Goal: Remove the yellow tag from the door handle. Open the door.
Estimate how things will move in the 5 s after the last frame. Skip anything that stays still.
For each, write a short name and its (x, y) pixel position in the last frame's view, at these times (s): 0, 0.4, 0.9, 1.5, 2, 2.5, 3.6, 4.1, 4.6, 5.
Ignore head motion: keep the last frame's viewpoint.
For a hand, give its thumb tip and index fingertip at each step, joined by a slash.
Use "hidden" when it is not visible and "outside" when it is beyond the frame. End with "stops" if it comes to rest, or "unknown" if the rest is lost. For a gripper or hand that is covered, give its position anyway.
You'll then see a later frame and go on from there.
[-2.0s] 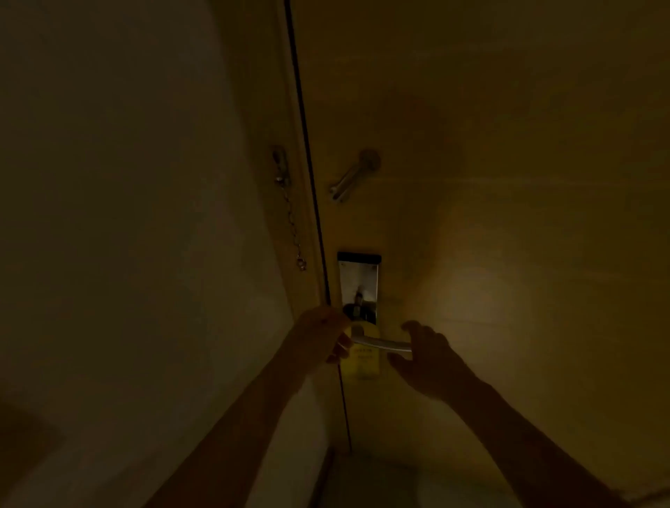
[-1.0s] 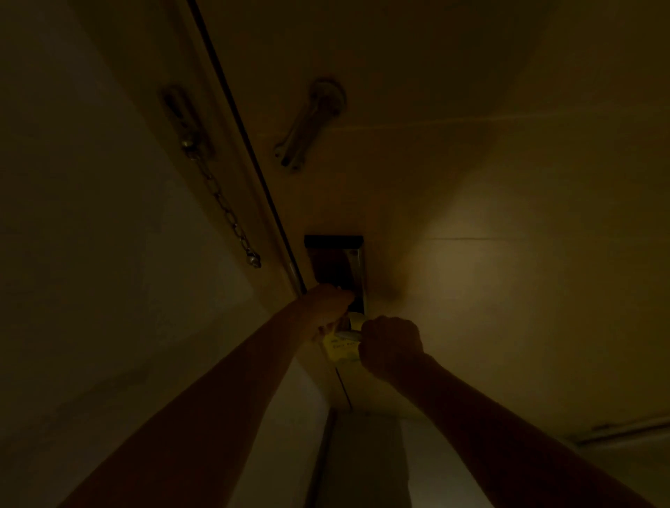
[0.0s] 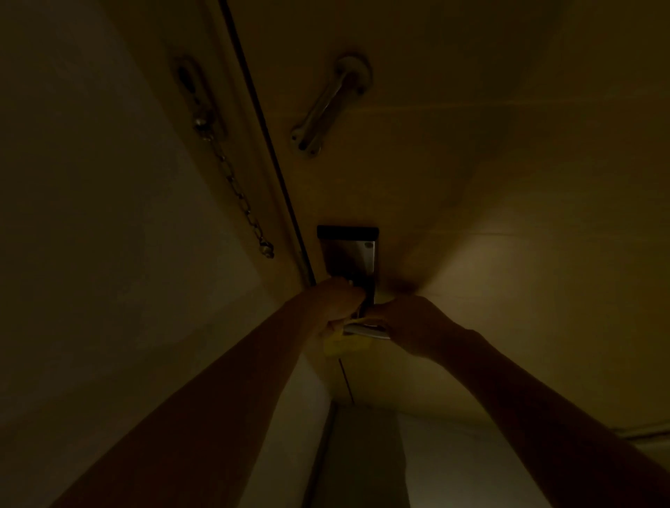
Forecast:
yellow door hanger tag: (348, 344) (336, 337) (370, 353) (390, 434) (367, 445) (310, 473) outside outside outside outside
wooden door: (476, 215) (476, 215) (476, 215) (476, 215) (476, 215) (458, 216) (602, 346) outside hidden hidden
left hand: (356, 295)/(350, 309) (358, 294)/(347, 303) (358, 293)/(345, 301) (378, 313)/(373, 320) (390, 433)/(397, 413) (321, 429)/(330, 419) outside unknown
right hand: (372, 322)/(357, 312) (379, 315)/(359, 307) (375, 323)/(351, 313) (446, 379)/(447, 403) (390, 335)/(386, 337) (354, 332)/(365, 338) outside unknown

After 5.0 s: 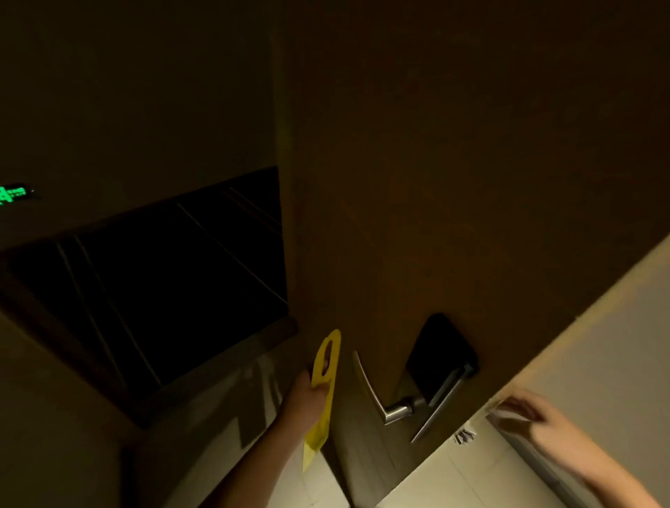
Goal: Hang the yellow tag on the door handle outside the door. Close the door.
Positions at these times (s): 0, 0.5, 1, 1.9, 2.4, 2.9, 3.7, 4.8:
yellow door hanger tag: (323, 400) (389, 379) (417, 346) (419, 377) (456, 408) (464, 422) hidden (331, 491)
wooden door: (445, 220) (478, 212) (475, 204) (483, 215) (481, 204) (468, 206) (448, 225) (358, 277)
left hand: (329, 384)/(325, 368) (393, 364)/(391, 350) (423, 337)/(422, 322) (424, 368)/(418, 349) (460, 407)/(461, 393) (468, 415)/(462, 410) (482, 428)/(467, 412) outside/(302, 495)
right hand: (507, 432)/(493, 409) (551, 361)/(562, 337) (552, 351)/(564, 332) (543, 362)/(562, 343) (543, 361)/(563, 344) (539, 364)/(557, 342) (510, 417)/(521, 375) (374, 442)/(374, 401)

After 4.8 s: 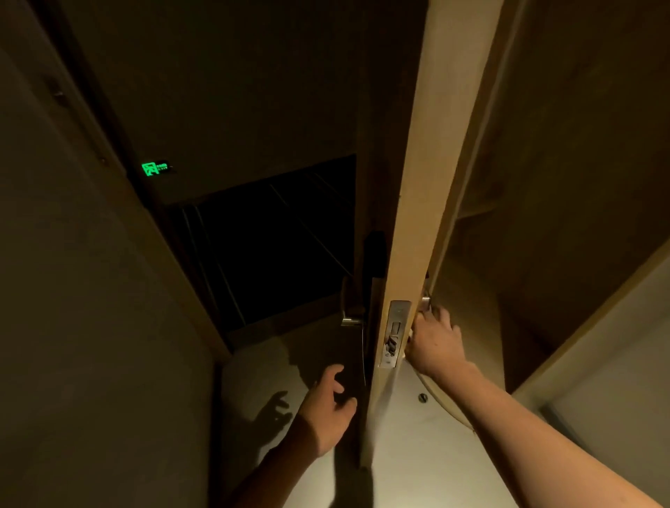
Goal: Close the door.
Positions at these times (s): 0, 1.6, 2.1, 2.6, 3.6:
wooden door: (408, 220) (239, 147) (211, 146) (197, 138) (201, 139)
left hand: (354, 397)/(342, 361) (180, 256)/(175, 251) (149, 243)/(121, 225) (146, 222)/(131, 215) (146, 216)/(124, 204)
right hand: (403, 343)/(408, 316) (200, 267)/(227, 273) (175, 245)/(192, 253) (159, 214)/(175, 228) (175, 216)/(174, 220)

